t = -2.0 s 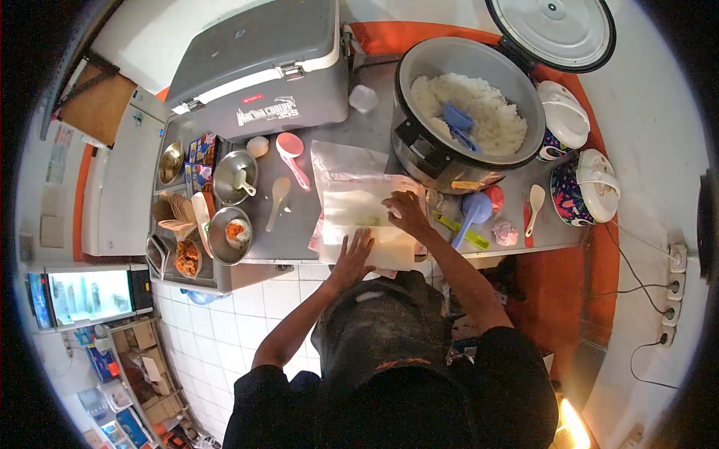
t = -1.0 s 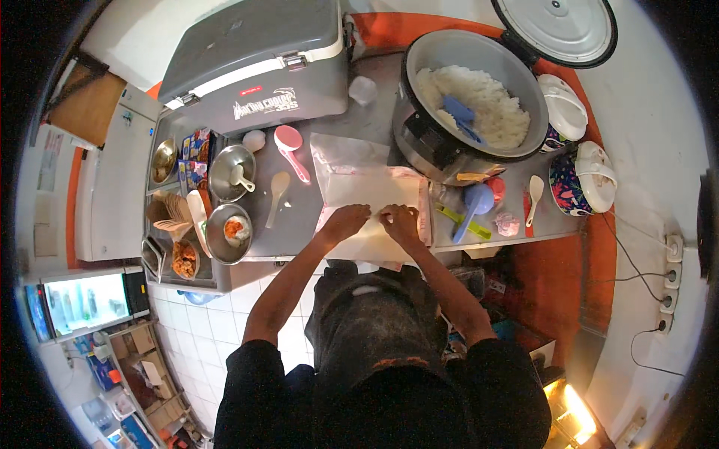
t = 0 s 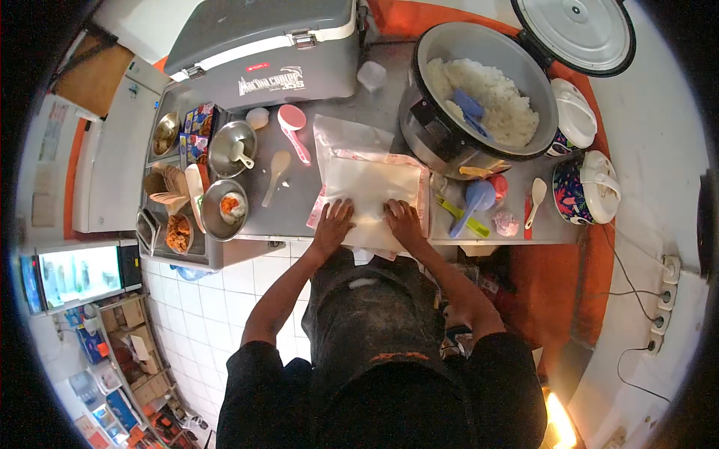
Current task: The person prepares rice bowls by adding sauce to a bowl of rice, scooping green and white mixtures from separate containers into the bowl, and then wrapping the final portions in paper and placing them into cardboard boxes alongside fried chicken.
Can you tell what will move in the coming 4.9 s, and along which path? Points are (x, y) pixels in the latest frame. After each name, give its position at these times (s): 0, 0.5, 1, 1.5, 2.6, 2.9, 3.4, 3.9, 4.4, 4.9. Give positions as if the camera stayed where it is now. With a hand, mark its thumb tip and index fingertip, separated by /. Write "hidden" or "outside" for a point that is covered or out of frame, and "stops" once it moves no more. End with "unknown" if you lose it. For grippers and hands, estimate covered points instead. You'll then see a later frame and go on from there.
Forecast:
white paper-wrapped rice portion: (368, 213) (363, 201) (366, 200) (389, 289) outside (410, 444) outside outside outside (416, 432)
left hand: (351, 226)/(350, 204) (347, 199)/(345, 194) (343, 206)/(344, 201) (362, 264)/(367, 262) (329, 434)/(337, 430) (338, 404)/(348, 402) (353, 412)/(362, 405) (352, 411)/(360, 405) (341, 405)/(347, 398) (297, 378)/(304, 370)
right hand: (389, 217)/(389, 203) (378, 203)/(381, 196) (380, 198)/(378, 193) (418, 295)/(411, 271) outside (421, 445)/(421, 440) outside outside outside (426, 431)/(426, 429)

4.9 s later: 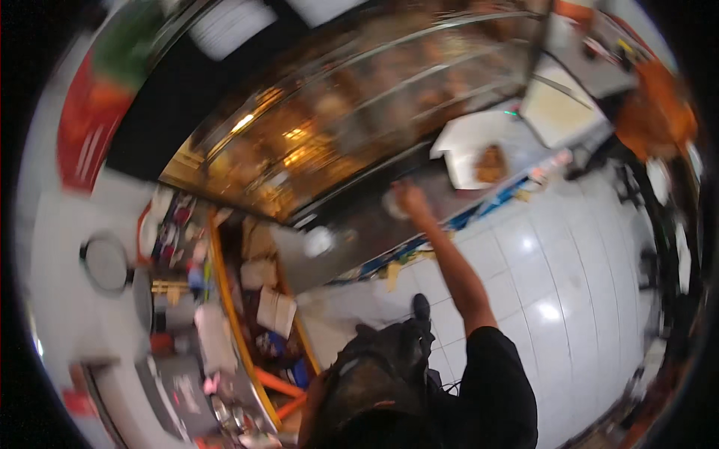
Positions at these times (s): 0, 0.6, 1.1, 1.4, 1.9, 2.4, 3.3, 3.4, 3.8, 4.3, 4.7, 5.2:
white paper-wrapped rice portion: (395, 202) (413, 196) (395, 195) (395, 195) (395, 195) (395, 195) hidden hidden hidden hidden hidden hidden
white paper-wrapped rice portion: (318, 240) (318, 240) (318, 240) (323, 239) (307, 242) (265, 267) (352, 240) (352, 232) hidden hidden hidden hidden
steel bowl of rice and orange sauce: (242, 417) (242, 417) (242, 417) (242, 417) (242, 417) (242, 417) (242, 417) (242, 417) (242, 417) (254, 417) (257, 405) (250, 403)
translucent beige rice paddle: (229, 389) (229, 389) (229, 389) (229, 389) (229, 389) (229, 389) (229, 389) (229, 389) (229, 389) (229, 389) (229, 389) (219, 376)
left hand: (332, 376)/(331, 368) (292, 373)/(292, 367) (252, 381)/(254, 375) (243, 368)/(245, 362) (228, 342)/(227, 336) (253, 286)/(257, 260) (241, 281)/(248, 257) (231, 290)/(233, 275) (225, 379)/(225, 377) (270, 419)/(274, 419) (276, 411)/(279, 410) (268, 409)/(269, 409)
right hand: (397, 187)/(400, 186) (426, 192)/(431, 177) (328, 237)/(343, 231) (330, 236)/(346, 223) (312, 246)/(333, 229) (279, 264)/(291, 251) (354, 253)/(357, 241) (359, 245)/(361, 233) (237, 278)/(238, 274) (227, 405)/(222, 405) (219, 406)/(217, 406) (223, 369)/(222, 366)

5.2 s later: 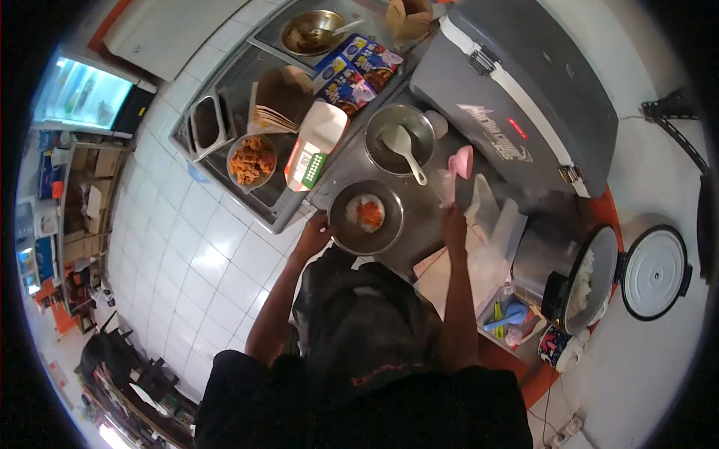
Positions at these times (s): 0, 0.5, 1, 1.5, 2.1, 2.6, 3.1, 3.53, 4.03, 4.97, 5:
steel bowl of rice and orange sauce: (365, 218) (392, 223) (391, 198) (395, 187) (407, 216) (401, 228) (407, 229) stops
translucent beige rice paddle: (445, 191) (399, 223) hidden hidden (412, 227) (408, 232) (418, 255) stops
thin translucent wrapping sheet: hidden hidden hidden hidden hidden (430, 314) (430, 314) (430, 314) (430, 314) (430, 314) (345, 262)
left hand: (335, 229)/(335, 222) (360, 227)/(361, 219) (375, 202)/(377, 198) (385, 182)/(384, 177) (392, 189)/(391, 184) (404, 194)/(409, 185) (409, 205)/(414, 194) (399, 255)/(400, 246) (363, 303)/(357, 300) (307, 265)/(316, 256) (307, 264)/(317, 255)
right hand: (443, 209)/(447, 208) (401, 239)/(401, 238) (390, 205)/(398, 195) (398, 199)/(417, 191) (397, 231)/(400, 228) (411, 238)/(411, 238) (475, 317)/(473, 314) (395, 285)/(390, 287) (294, 301)/(291, 296) (338, 262)/(335, 266) (340, 262)/(335, 266)

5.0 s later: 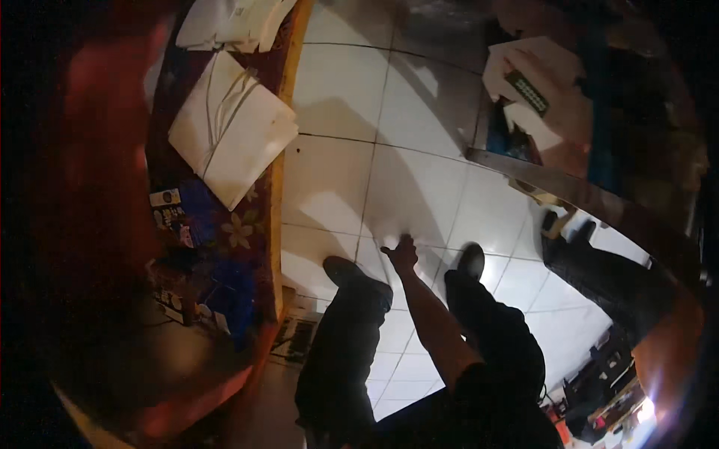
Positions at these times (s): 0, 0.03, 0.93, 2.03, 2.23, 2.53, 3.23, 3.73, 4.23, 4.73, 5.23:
translucent beige rice paddle: hidden hidden hidden hidden hidden hidden hidden hidden (127, 441) (87, 405) (118, 444)
thin translucent wrapping sheet: (388, 219) (388, 222) (397, 234) hidden hidden hidden hidden hidden hidden hidden hidden
left hand: (348, 442)/(326, 429) (347, 440)/(325, 427) (354, 436)/(340, 422) unknown

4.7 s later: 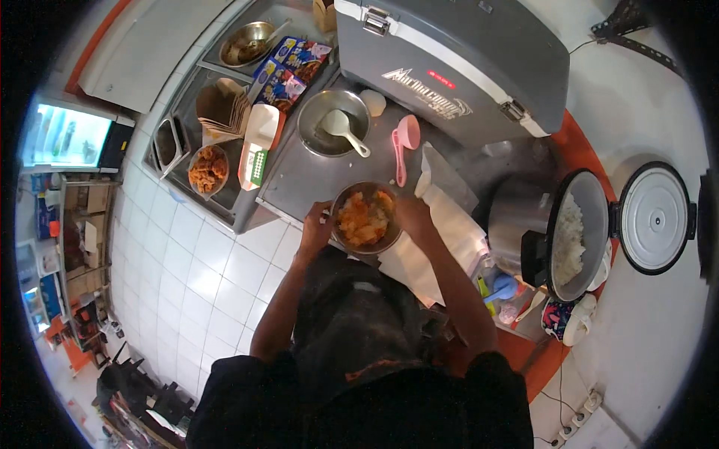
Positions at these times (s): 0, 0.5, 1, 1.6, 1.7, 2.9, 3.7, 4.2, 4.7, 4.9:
translucent beige rice paddle: (385, 202) (367, 222) (384, 213) (373, 227) (366, 229) (371, 234) (371, 222) (397, 218) (376, 219) (367, 222)
left hand: (333, 217)/(332, 203) (355, 179)/(359, 175) (330, 216)/(329, 204) (365, 183)/(369, 175) (366, 182)/(370, 173) (358, 183)/(365, 176) (360, 179)/(364, 173) (347, 201)/(348, 186) (363, 176)/(371, 169) (360, 179)/(368, 173)
right hand: (394, 211)/(397, 209) (375, 238)/(373, 228) (396, 223)/(397, 221) (381, 241)/(380, 237) (379, 247)/(382, 245) (377, 255)/(380, 251) (381, 240)/(378, 226) (407, 230)/(408, 231) (383, 232)/(379, 222) (376, 242)/(374, 234)

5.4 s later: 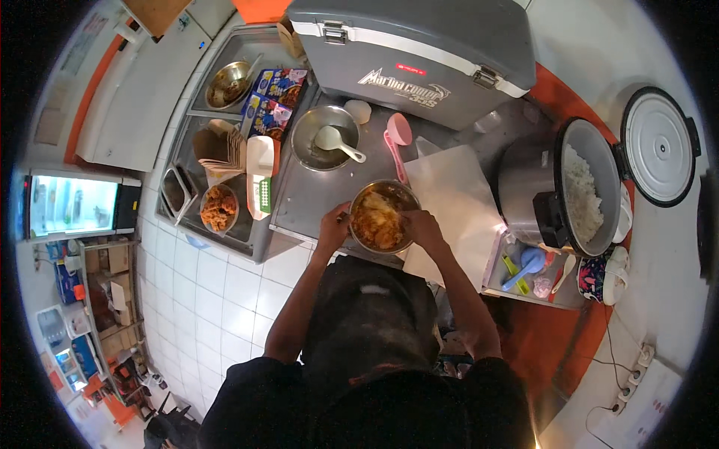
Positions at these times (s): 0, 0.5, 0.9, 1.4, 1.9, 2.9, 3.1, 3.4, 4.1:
translucent beige rice paddle: (394, 207) (384, 232) (391, 201) (385, 230) (395, 214) (385, 222) (395, 214) (379, 198) (384, 218)
pink rice mold scoop: (397, 137) (397, 137) (397, 137) (397, 137) (388, 133) (330, 208) (328, 196) (368, 200) (345, 218)
left hand: (351, 218)/(351, 207) (350, 203)/(352, 191) (351, 208)/(350, 197) (351, 198)/(352, 187) (390, 156)/(380, 159) (334, 226)/(333, 226) (324, 215)/(318, 204) (371, 224)/(372, 221) (340, 234)/(344, 233)
right hand: (405, 223)/(403, 214) (396, 252)/(394, 248) (403, 216)/(409, 210) (398, 247)/(397, 245) (410, 235)/(413, 229) (402, 222)/(401, 221) (415, 215)/(411, 212) (407, 212)/(401, 195) (393, 217)/(391, 212)

